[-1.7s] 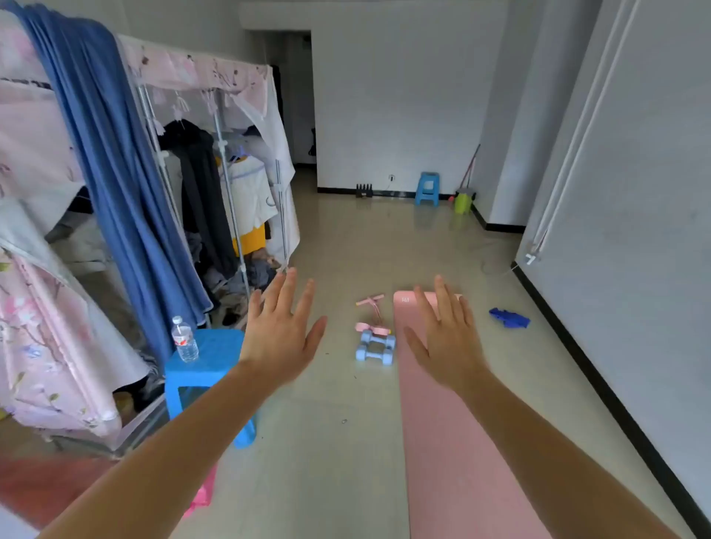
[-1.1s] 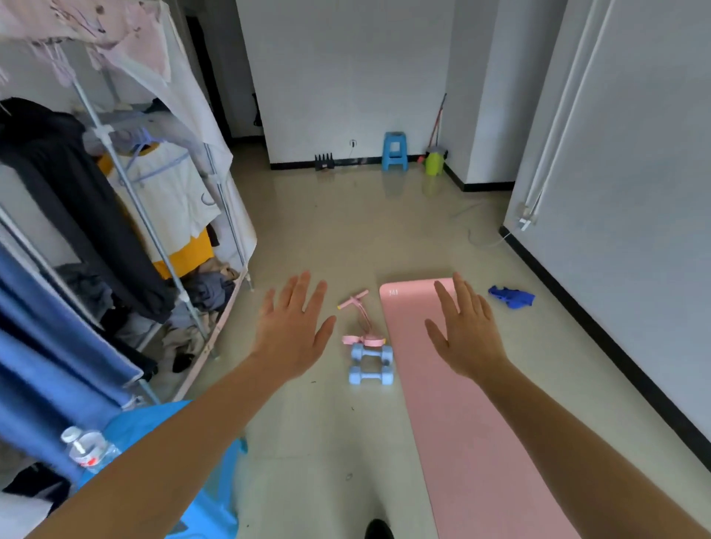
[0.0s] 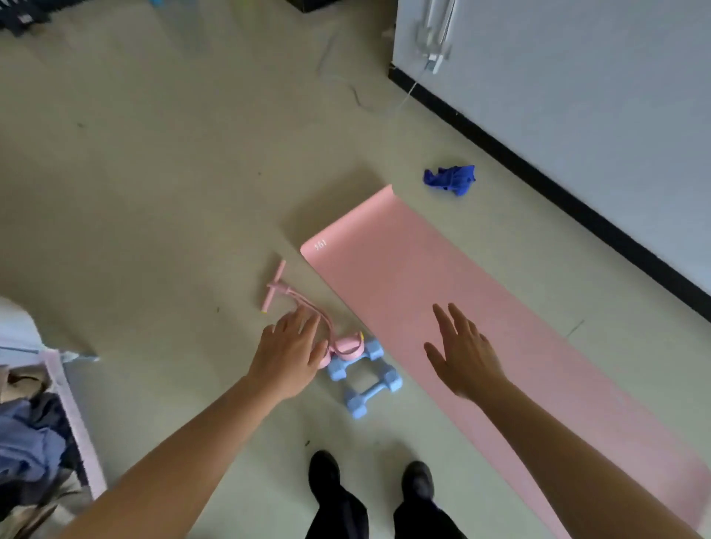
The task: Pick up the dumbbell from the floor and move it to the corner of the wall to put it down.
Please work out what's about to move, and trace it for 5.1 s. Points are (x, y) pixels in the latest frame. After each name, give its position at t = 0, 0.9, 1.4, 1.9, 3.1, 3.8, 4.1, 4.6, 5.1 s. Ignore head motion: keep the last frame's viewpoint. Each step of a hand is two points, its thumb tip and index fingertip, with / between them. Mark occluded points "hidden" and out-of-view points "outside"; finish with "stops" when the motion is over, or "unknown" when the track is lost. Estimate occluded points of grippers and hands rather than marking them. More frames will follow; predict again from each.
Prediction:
light blue dumbbell: (355, 359) (355, 356) (354, 381) (360, 395) hidden hidden hidden hidden hidden
light blue dumbbell: (373, 392) (373, 390) (383, 409) (419, 422) hidden hidden hidden hidden hidden
left hand: (320, 343)/(309, 328) (359, 368)/(359, 351) (359, 380)/(354, 375) (366, 390)/(362, 394) unknown
right hand: (429, 340)/(441, 302) (371, 382)/(372, 388) (382, 400)/(382, 403) (415, 410)/(415, 414) unknown

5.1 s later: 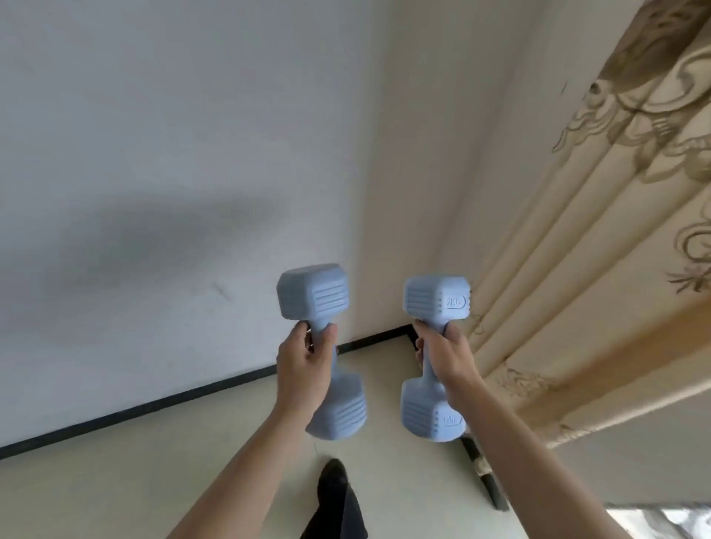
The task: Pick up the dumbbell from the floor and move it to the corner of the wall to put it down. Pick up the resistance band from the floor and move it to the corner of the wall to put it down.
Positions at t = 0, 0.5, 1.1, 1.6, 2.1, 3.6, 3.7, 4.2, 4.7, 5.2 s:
light blue dumbbell: (323, 350) (359, 330) (353, 404) (338, 376) (345, 368) (345, 368) hidden hidden hidden hidden
light blue dumbbell: (434, 357) (416, 320) (396, 393) (365, 366) (361, 365) hidden hidden hidden hidden hidden
left hand: (332, 326)/(327, 343) (363, 318)/(359, 324) (356, 397)/(350, 397) (341, 376)/(337, 372) (340, 372)/(336, 367) (109, 467)/outside unknown
right hand: (418, 325)/(423, 335) (407, 310)/(405, 315) (390, 393)/(391, 391) (364, 371)/(360, 368) (366, 368)/(365, 363) (195, 271)/(162, 187) (124, 394)/(56, 292) unknown

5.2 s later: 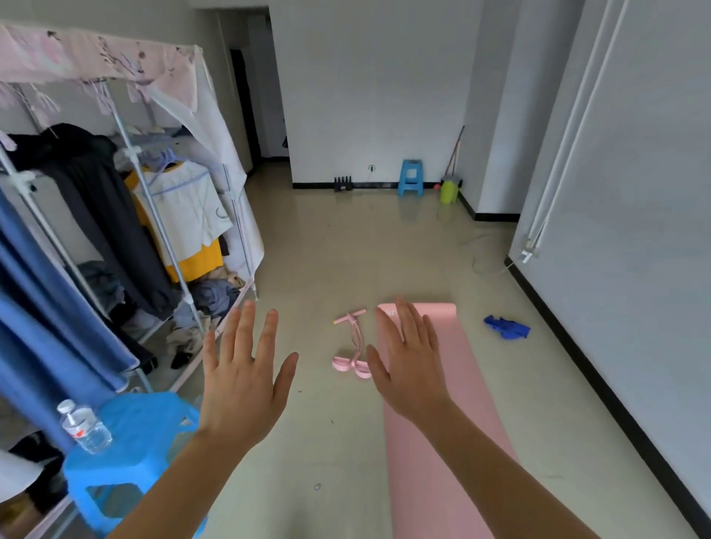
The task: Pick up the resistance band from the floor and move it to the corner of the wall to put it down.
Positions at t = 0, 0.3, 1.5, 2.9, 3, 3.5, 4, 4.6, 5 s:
pink pedal resistance band: (357, 341) (357, 341) (357, 341) (359, 341) (360, 334) (373, 270) (377, 205) (331, 238) (346, 313)
left hand: (290, 357)/(267, 319) (276, 263)/(264, 244) (375, 209)/(378, 208) (351, 329)/(354, 330) (352, 324)/(355, 324) (362, 263)/(368, 262) (375, 201)/(380, 198) (342, 229)/(347, 224) (361, 294)/(365, 294)
right hand: (374, 347)/(381, 314) (331, 267)/(337, 249) (390, 229)/(402, 228) (356, 351)/(364, 349) (357, 345)/(364, 343) (371, 283)/(378, 278) (372, 217)/(375, 215) (311, 262)/(315, 260) (317, 352)/(323, 349)

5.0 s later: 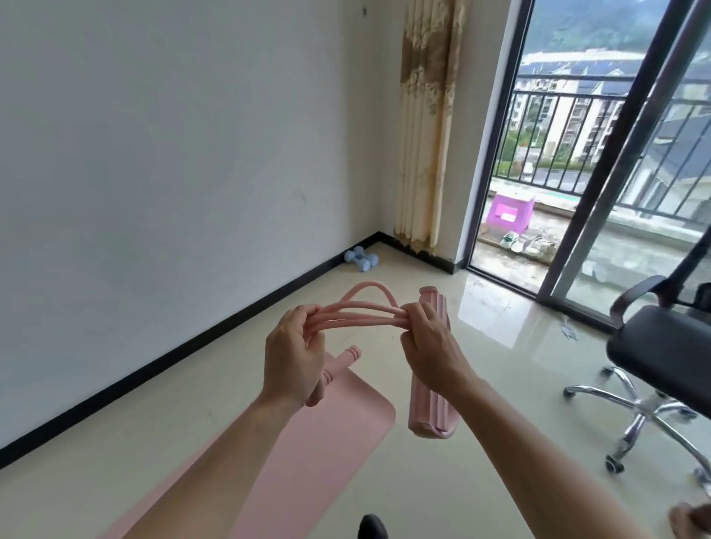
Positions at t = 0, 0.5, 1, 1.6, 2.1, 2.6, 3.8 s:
pink pedal resistance band: (359, 315) (398, 222) (383, 193) (347, 185) (346, 203) (348, 253) (346, 290)
left hand: (317, 330)/(323, 312) (377, 207)/(377, 198) (374, 178)/(372, 175) (336, 168)/(336, 166) (336, 186)/(333, 188) (338, 237)/(337, 238) (338, 276)/(332, 279)
right hand: (406, 328)/(400, 320) (431, 215)/(425, 207) (409, 180)/(404, 176) (364, 168)/(359, 167) (361, 181)/(359, 183) (356, 232)/(355, 233) (358, 278)/(362, 277)

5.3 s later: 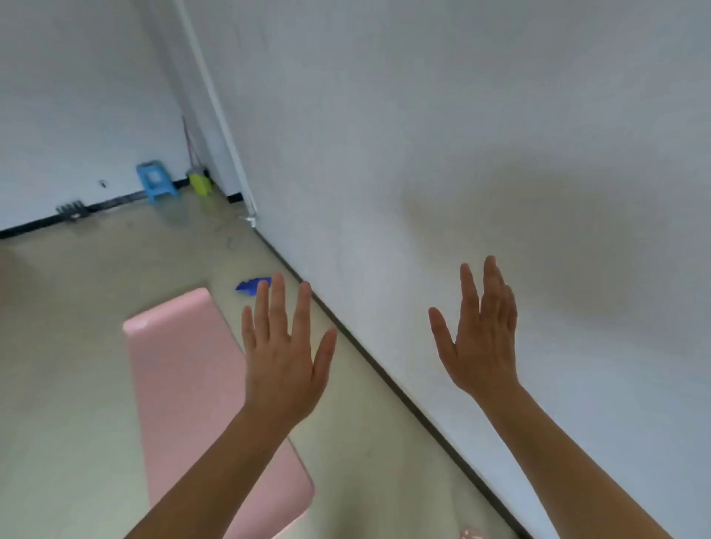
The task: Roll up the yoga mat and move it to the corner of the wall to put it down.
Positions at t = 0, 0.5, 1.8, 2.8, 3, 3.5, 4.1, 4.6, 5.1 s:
left hand: (327, 328)/(300, 288) outside outside outside outside outside/(4, 171) (80, 187)/(96, 183) (124, 233)/(138, 234) (151, 296)/(160, 299)
right hand: (437, 308)/(471, 266) (8, 436)/(32, 357) outside outside outside (9, 195)/(20, 186) (75, 204)/(82, 200) (102, 245)/(106, 249) (134, 301)/(139, 306)

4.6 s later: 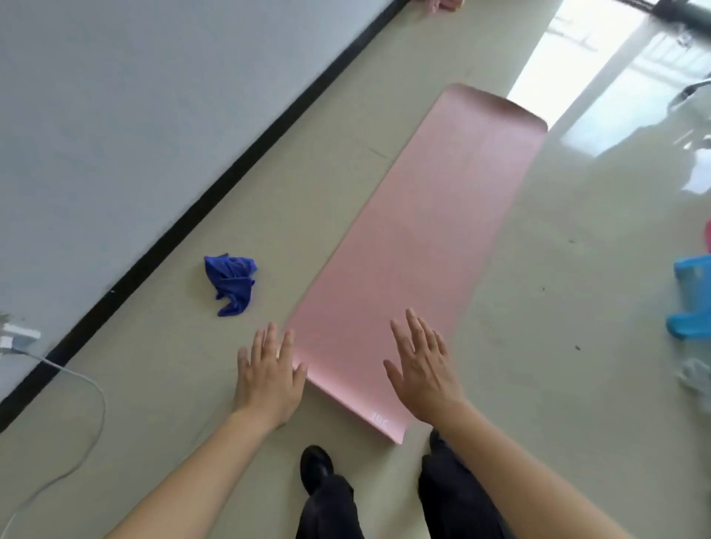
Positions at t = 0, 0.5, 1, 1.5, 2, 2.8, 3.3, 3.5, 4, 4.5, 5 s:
pink yoga mat: (420, 244) (420, 244) (372, 327) (373, 315) (373, 316) (376, 319) (383, 306) (383, 304) (372, 328) (376, 328) (366, 344)
left hand: (304, 359)/(286, 328) (333, 414)/(332, 391) (357, 386)/(348, 365) (369, 351)/(357, 350) (377, 345)/(361, 345) (385, 339)/(370, 337) (382, 336)/(377, 321) (391, 329)/(374, 324) (379, 334)/(371, 329) (386, 341)/(375, 338) (381, 333)/(373, 335)
right hand: (386, 358)/(397, 318) (364, 428)/(368, 405) (385, 391)/(383, 383) (371, 381)/(386, 365) (384, 371)/(395, 356) (389, 372)/(402, 347) (408, 341)/(414, 334) (389, 362)/(409, 335) (403, 351)/(413, 344) (406, 357)/(415, 352) (404, 347)/(409, 350)

